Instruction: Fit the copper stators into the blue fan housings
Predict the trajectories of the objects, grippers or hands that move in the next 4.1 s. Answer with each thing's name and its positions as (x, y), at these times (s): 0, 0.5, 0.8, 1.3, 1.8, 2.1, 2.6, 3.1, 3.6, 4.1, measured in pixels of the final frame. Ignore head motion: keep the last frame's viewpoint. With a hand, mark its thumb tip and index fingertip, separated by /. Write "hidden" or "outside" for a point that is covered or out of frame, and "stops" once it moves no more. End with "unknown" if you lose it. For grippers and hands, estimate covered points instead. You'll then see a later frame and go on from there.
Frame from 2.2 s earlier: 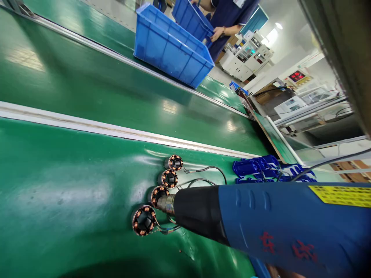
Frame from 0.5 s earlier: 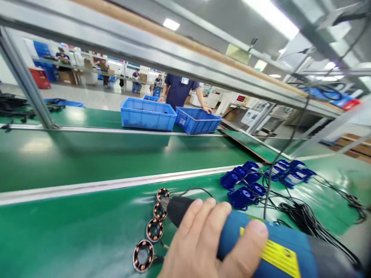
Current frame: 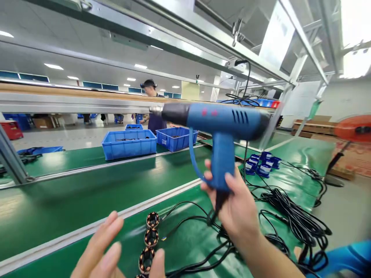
blue heat gun: (217, 127) (166, 100) hidden hidden hidden hidden hidden hidden hidden hidden
copper stator: (142, 276) (142, 276) outside outside outside stops
copper stator: (147, 259) (147, 259) (147, 259) (147, 259) (147, 259) (150, 259) outside outside outside outside
copper stator: (151, 238) (151, 238) (151, 238) (151, 238) (151, 238) (151, 238) (151, 238) (151, 238) (157, 236) (151, 258)
right hand: (222, 173)/(221, 159) (195, 138)/(189, 132) outside outside outside (158, 262)/(157, 274) (159, 265)/(158, 271) outside (165, 228)/(162, 232) (164, 250)/(163, 256)

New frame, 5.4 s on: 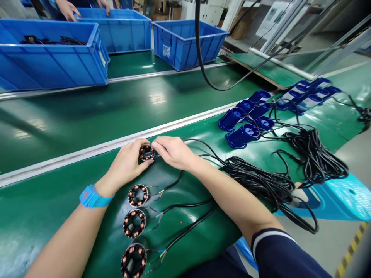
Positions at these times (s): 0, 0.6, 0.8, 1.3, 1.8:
copper stator: (147, 153) (141, 167) (140, 168) (136, 170) (136, 170)
bundle of black cables: (260, 182) (260, 182) (260, 182) (260, 182) (252, 175)
left hand: (151, 159)/(148, 144) (146, 173)/(143, 150) (146, 174)/(142, 150) (134, 179)/(130, 165) (130, 192)/(133, 184)
right hand: (153, 143)/(154, 149) (153, 154)/(154, 156) (153, 156)/(153, 158) (187, 144)/(177, 132) (249, 186)/(244, 160)

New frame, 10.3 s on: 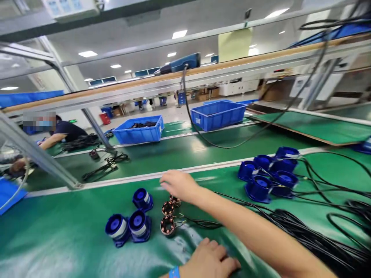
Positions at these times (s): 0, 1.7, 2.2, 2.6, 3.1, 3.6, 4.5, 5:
copper stator: hidden (175, 195) (175, 195) (175, 195) (175, 192) (175, 190) (181, 180) (186, 180)
blue fan housing: hidden hidden hidden hidden (144, 197) (155, 185) (181, 182) (185, 184)

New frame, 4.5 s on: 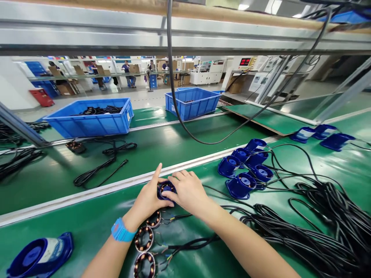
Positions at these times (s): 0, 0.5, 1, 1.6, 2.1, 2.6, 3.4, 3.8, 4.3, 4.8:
copper stator: (144, 239) (144, 239) (144, 239) (144, 239) (144, 239) (144, 239) (150, 202) (159, 214) (153, 214) (153, 219)
copper stator: (153, 219) (153, 219) (153, 219) (168, 202) (182, 198) (204, 187) stops
copper stator: (167, 188) (173, 188) (197, 167) stops
blue fan housing: (166, 191) (172, 193) (195, 172) stops
blue fan housing: (42, 255) (42, 255) (94, 224) (169, 214) (176, 204) (202, 192) stops
blue fan housing: outside outside outside outside outside outside (122, 234) (152, 213) (152, 215) (153, 218)
right hand: (162, 197)/(168, 180) (171, 195)/(175, 181) (168, 223)/(165, 191) (173, 213)/(171, 195) (170, 214)/(173, 189) (172, 225)/(166, 212) (148, 218)/(147, 202) (163, 225)/(157, 209) (152, 236)/(150, 201) (151, 247)/(152, 203)

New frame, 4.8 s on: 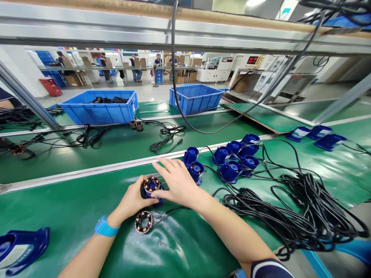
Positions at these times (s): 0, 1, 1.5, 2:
copper stator: (144, 222) (172, 174) (153, 181) (152, 179)
copper stator: (152, 186) (138, 203) (145, 223) (145, 223)
blue fan housing: (152, 192) (140, 206) (146, 226) (146, 226)
blue fan housing: (22, 249) (22, 249) (22, 249) (95, 208)
left hand: (158, 198)/(153, 180) (145, 213)/(138, 196) (135, 241)/(124, 203) (98, 213)/(93, 197)
right hand: (149, 204)/(152, 175) (179, 184)/(174, 177) (152, 188)/(150, 184) (153, 186)/(151, 183)

